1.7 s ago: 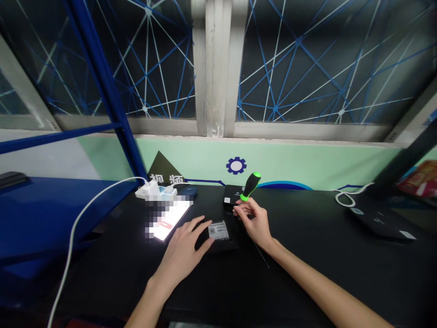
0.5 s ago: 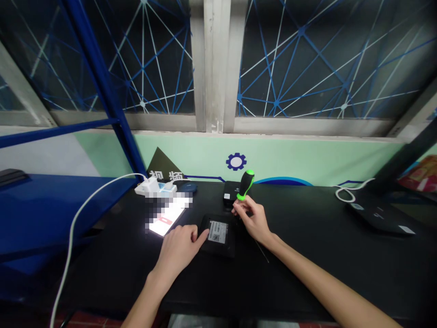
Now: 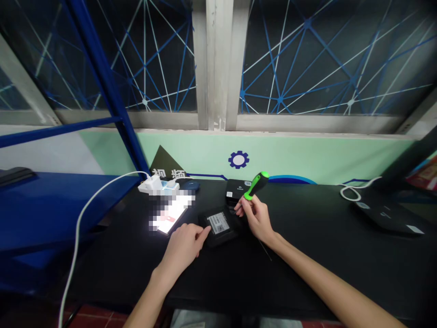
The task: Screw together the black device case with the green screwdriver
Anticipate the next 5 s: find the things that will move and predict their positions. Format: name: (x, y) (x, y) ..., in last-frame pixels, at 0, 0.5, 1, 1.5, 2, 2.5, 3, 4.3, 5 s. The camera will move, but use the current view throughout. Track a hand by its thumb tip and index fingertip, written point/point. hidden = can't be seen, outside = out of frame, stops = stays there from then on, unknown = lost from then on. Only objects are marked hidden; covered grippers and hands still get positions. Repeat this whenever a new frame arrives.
bright green and black screwdriver: (249, 194) (242, 205) (241, 202) (248, 193) (245, 194) (240, 196) stops
black device case: (219, 227) (219, 225) (219, 224) (221, 224) (225, 228) (226, 230) hidden (228, 229) (228, 229)
left hand: (210, 226)/(198, 250) (199, 226)/(199, 234) (203, 225)/(200, 228) (210, 230)/(209, 212) (214, 232)/(215, 214) (213, 232)/(216, 215) unknown
right hand: (243, 201)/(241, 204) (233, 209)/(230, 217) (233, 209)/(229, 215) (240, 198)/(238, 201) (238, 198)/(238, 203) (236, 203)/(237, 208) (236, 205)/(234, 208) (237, 204)/(234, 204) (236, 204)/(236, 205)

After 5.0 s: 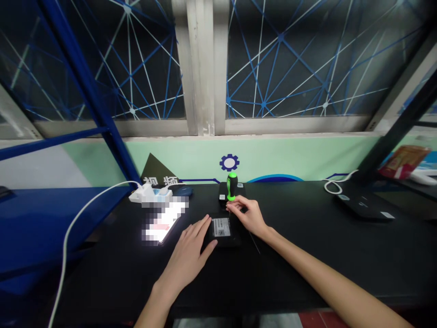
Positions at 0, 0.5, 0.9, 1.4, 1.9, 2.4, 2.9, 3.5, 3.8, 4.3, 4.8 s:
bright green and black screwdriver: (231, 195) (233, 196) (232, 195) (231, 197) (232, 197) (231, 196) (233, 193) (240, 190) (240, 190) (236, 194) (232, 196)
black device case: (222, 231) (222, 232) (222, 232) (222, 231) (222, 231) (222, 231) (222, 231) (218, 230) stops
left hand: (216, 241)/(214, 220) (215, 241)/(216, 221) (216, 242)/(216, 221) (216, 242)/(216, 221) (215, 242)/(216, 221) (215, 242)/(216, 221) (215, 241)/(216, 222) (208, 233)/(206, 227) (203, 230)/(202, 232) (210, 235)/(205, 217) (209, 235)/(206, 216)

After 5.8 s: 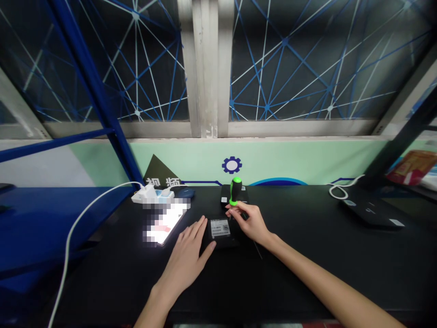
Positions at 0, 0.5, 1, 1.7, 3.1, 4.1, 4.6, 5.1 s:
bright green and black screwdriver: (234, 200) (235, 200) (236, 200) (244, 189) (256, 203) (259, 222) (258, 222) (252, 209)
right hand: (230, 211)/(228, 211) (232, 209)/(228, 209) (231, 210)/(229, 209) (243, 196)/(248, 207) (250, 196)/(252, 183) (253, 211)/(255, 203) (253, 207)/(255, 202) (253, 200)/(255, 199)

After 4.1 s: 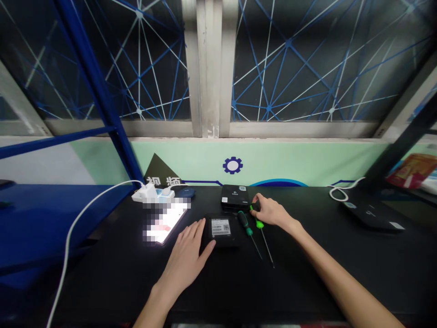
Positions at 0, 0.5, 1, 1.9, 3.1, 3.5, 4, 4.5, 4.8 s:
bright green and black screwdriver: (259, 222) (259, 222) (253, 209) stops
black device case: (221, 231) (221, 231) (221, 231) (221, 230) (215, 229) (214, 227) (217, 224) (213, 229) (212, 230)
left hand: (214, 241)/(205, 220) (214, 241)/(205, 219) (214, 241)/(206, 220) (207, 237)/(205, 223) (213, 242)/(206, 223) (206, 234)/(203, 224) (206, 236)/(207, 223) (203, 233)/(205, 235) (212, 242)/(214, 235)
right hand: (254, 211)/(256, 204) (253, 208)/(256, 202) (253, 201)/(255, 200) (230, 250)/(225, 210) (237, 235)/(226, 226) (234, 231)/(225, 223) (225, 242)/(224, 219) (234, 228)/(222, 223) (231, 225)/(221, 220)

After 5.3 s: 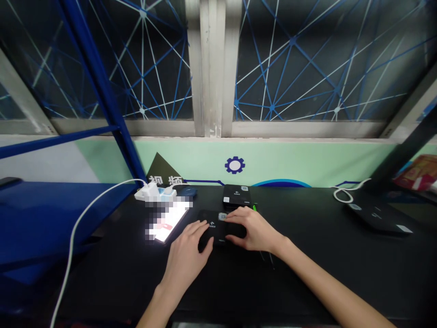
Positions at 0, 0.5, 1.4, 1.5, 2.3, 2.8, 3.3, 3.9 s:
black device case: (214, 228) (209, 220) (208, 210) (209, 207) (212, 198) hidden hidden (212, 195)
black device case: (237, 195) (237, 195) (237, 195) (237, 195) (237, 195) (237, 195) (238, 196) (222, 214)
left hand: (209, 237)/(211, 226) (201, 231)/(209, 230) (209, 238)/(216, 230) (210, 237)/(216, 229) (216, 219)/(219, 215) (235, 203)/(232, 185) (237, 210)/(236, 186) (221, 232)/(220, 204)
right hand: (228, 238)/(223, 223) (225, 235)/(220, 225) (237, 220)/(229, 220) (240, 219)/(231, 221) (244, 220)/(246, 229) (245, 221)/(246, 231) (244, 222)/(244, 232) (248, 222)/(247, 232)

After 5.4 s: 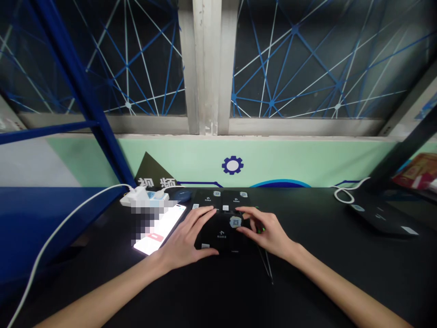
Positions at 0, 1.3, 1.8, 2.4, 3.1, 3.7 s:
bright green and black screwdriver: (259, 229) (260, 231) (260, 226) (261, 224) (264, 206) (259, 205)
black device case: (222, 233) (221, 238) (224, 240) stops
left hand: (218, 250)/(217, 211) (216, 266)/(217, 217) (217, 267)/(220, 216) (219, 271)/(223, 224) (218, 262)/(220, 218) (218, 259)/(220, 219)
right hand: (240, 227)/(236, 209) (254, 217)/(264, 227) (249, 231)/(260, 239) (250, 222)/(263, 231) (259, 201)/(271, 213) (264, 201)/(256, 201)

